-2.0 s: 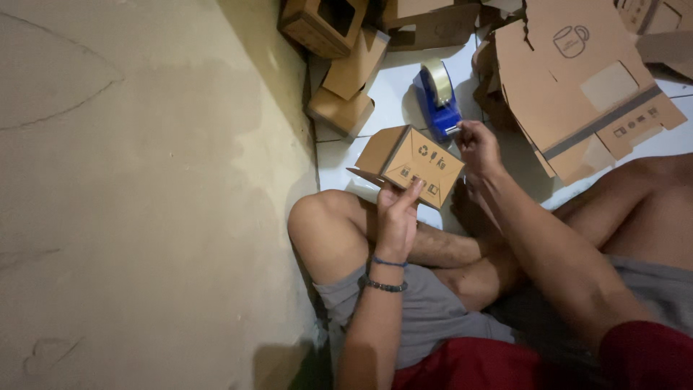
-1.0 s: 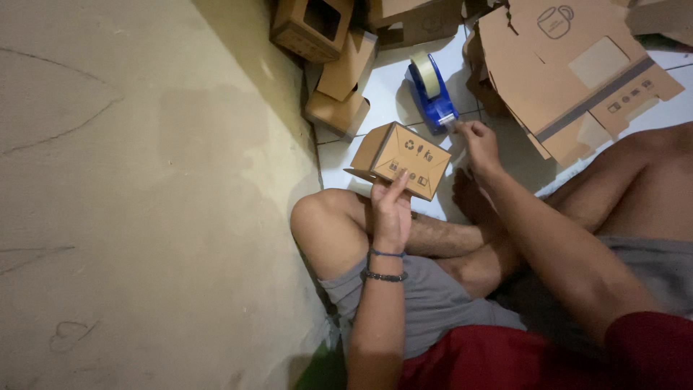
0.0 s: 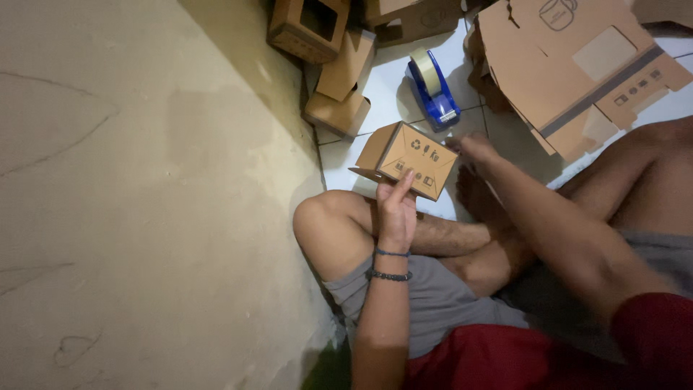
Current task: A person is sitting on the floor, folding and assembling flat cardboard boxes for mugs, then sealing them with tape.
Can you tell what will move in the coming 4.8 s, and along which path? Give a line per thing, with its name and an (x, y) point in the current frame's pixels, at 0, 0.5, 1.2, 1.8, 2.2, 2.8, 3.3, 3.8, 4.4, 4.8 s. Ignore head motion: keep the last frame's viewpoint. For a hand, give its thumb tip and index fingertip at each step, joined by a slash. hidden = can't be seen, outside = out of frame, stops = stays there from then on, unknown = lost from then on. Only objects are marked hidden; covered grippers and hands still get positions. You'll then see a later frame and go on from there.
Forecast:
brown cardboard mug box: (407, 159) (425, 161) (430, 159) (423, 153) (416, 163) (442, 164) (448, 162) (445, 166) (437, 144) outside
strip of clear tape: (450, 139) (477, 152) (457, 169) (463, 167) (421, 171) hidden hidden hidden hidden hidden
left hand: (415, 176)/(404, 161) (436, 169)/(420, 156) (446, 178)/(442, 169) (455, 182)/(447, 176) (419, 163)/(406, 160) (470, 198)/(462, 176) (459, 188)/(453, 171) (461, 186)/(454, 172) (451, 211)/(457, 190) (425, 192)/(400, 166)
right hand: (456, 142)/(447, 148) (486, 160)/(486, 145) (466, 177)/(473, 160) (460, 176)/(477, 163) (461, 198)/(464, 167) (465, 173)/(472, 146) (469, 192)/(474, 129) (467, 171)/(467, 140) (448, 188)/(479, 141) (680, 89)/(658, 119)

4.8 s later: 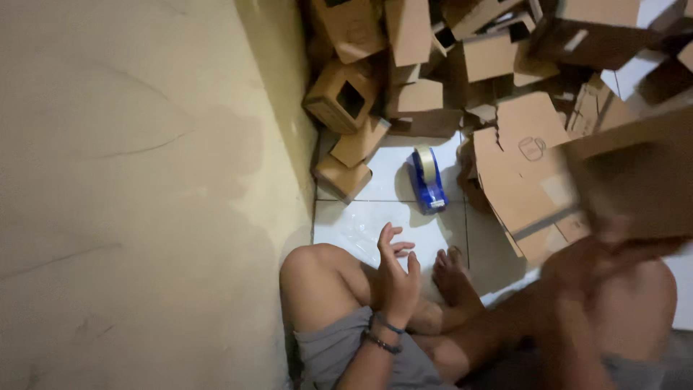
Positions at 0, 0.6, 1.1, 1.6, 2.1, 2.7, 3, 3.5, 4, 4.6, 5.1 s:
brown cardboard mug box: (525, 175) (544, 172) (560, 170) (562, 163) (460, 219) (461, 260) (458, 252) (461, 257) (450, 243) (466, 247) (476, 261)
left hand: (413, 262)/(396, 233) (440, 266)/(437, 253) (435, 267)/(439, 254) (436, 272)/(441, 256) (370, 234)/(413, 230) (447, 300)/(458, 275) (439, 296)/(444, 260) (429, 268)/(410, 222) (422, 251)/(404, 226) (441, 266)/(413, 219) (452, 280)/(429, 227)
right hand: (616, 224)/(601, 243) (494, 224)/(531, 200) (525, 207)/(532, 203) (532, 201)/(537, 202) (530, 236)/(505, 238) (463, 259)/(504, 196) (463, 263)/(502, 195) (486, 258)/(479, 226) (497, 237)/(481, 240) (515, 226)/(492, 206) (517, 236)/(504, 220)

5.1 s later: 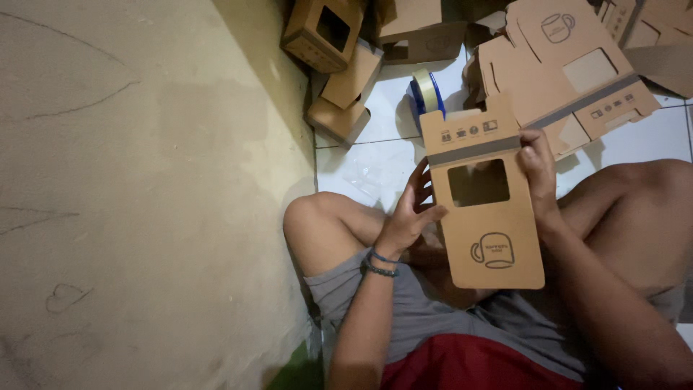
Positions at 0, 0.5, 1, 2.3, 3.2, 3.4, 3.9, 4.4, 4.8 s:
brown cardboard mug box: (481, 193) (483, 210) (461, 217) (438, 180) (475, 188) (469, 187) (458, 189) (469, 171) (477, 162)
left hand: (454, 216)/(428, 162) (451, 196)/(433, 162) (435, 190)/(419, 160) (442, 196)/(404, 157) (467, 216)/(435, 161) (463, 208)/(432, 159) (455, 208)/(421, 163) (461, 206)/(436, 167) (449, 192)/(452, 173)
right hand: (524, 160)/(511, 144) (519, 161)/(496, 162) (505, 162)/(484, 180) (473, 170)/(471, 141) (496, 164)/(495, 157) (498, 159)/(488, 149) (488, 198)/(477, 170) (491, 196)/(491, 192) (475, 188)/(472, 175)

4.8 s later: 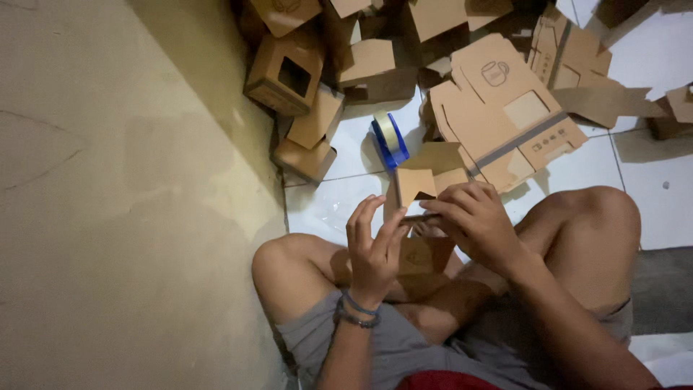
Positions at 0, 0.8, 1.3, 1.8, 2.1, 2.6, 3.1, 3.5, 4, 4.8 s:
brown cardboard mug box: (431, 200) (389, 206) (400, 189) (387, 208) (384, 222) (396, 210) (392, 209) (396, 222) (391, 226) (332, 205)
left hand: (408, 230)/(408, 213) (370, 226)/(369, 231) (393, 228)/(393, 220) (393, 241)/(394, 225) (416, 246)/(412, 236) (412, 245)/(403, 221) (413, 243)/(403, 218) (414, 257)/(405, 225) (404, 262)/(404, 235) (357, 226)/(344, 204)
right hand: (432, 224)/(428, 213) (420, 227)/(428, 223) (412, 225)/(415, 224) (458, 197)/(435, 179) (413, 228)/(406, 197) (416, 217)/(417, 188) (413, 218)/(415, 184) (403, 231)/(401, 191) (408, 228)/(398, 201) (403, 161)/(405, 158)

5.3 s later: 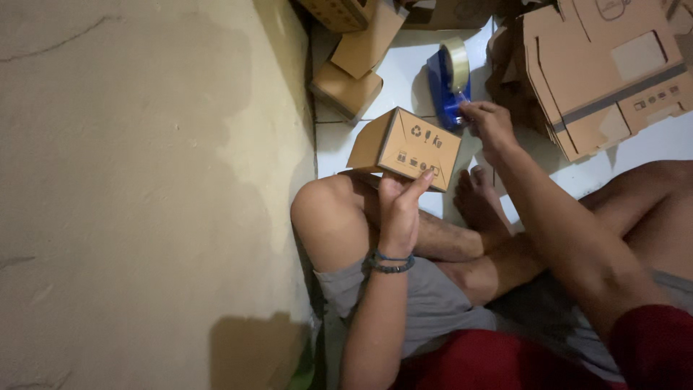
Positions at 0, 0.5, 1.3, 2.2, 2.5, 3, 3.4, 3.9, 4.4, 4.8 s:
brown cardboard mug box: (407, 148) (418, 150) (430, 151) (422, 151) (422, 149) (428, 154) (448, 158) (458, 160) (451, 161) (451, 159)
strip of clear tape: hidden hidden hidden hidden hidden hidden (508, 158) (488, 168) stops
left hand: (439, 175)/(417, 149) (442, 169)/(425, 153) (448, 168)/(433, 154) (440, 169)/(423, 149) (440, 169)/(425, 151) (447, 172)/(429, 154) (465, 175)/(444, 157) (475, 174)/(464, 171) (472, 169)/(460, 162) (490, 183)/(475, 170)
right hand: (462, 111)/(462, 113) (479, 117)/(477, 119) (470, 134)/(465, 137) (476, 134)/(465, 136) (470, 129)/(462, 135) (456, 148)/(452, 162) (515, 166)/(511, 152) (496, 184)/(501, 153) (489, 188)/(492, 165) (487, 183)/(497, 167)

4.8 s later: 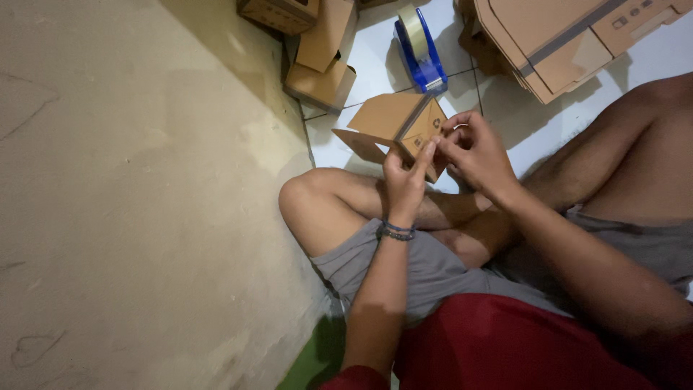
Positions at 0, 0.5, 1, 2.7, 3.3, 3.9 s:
brown cardboard mug box: (397, 133) (391, 135) (412, 137) hidden hidden hidden
brown cardboard mug box: (570, 35) (570, 35) (570, 35) (570, 35) (570, 35) outside
left hand: (436, 148)/(425, 138) (406, 143)/(384, 135) (425, 157)/(418, 142) (444, 173)/(445, 156) (452, 177)/(450, 159) (451, 177)/(447, 157)
right hand: (436, 149)/(446, 131) (454, 153)/(451, 142) (431, 155)/(442, 107) (495, 83)/(486, 71) (513, 49)/outside (513, 80)/(540, 38)

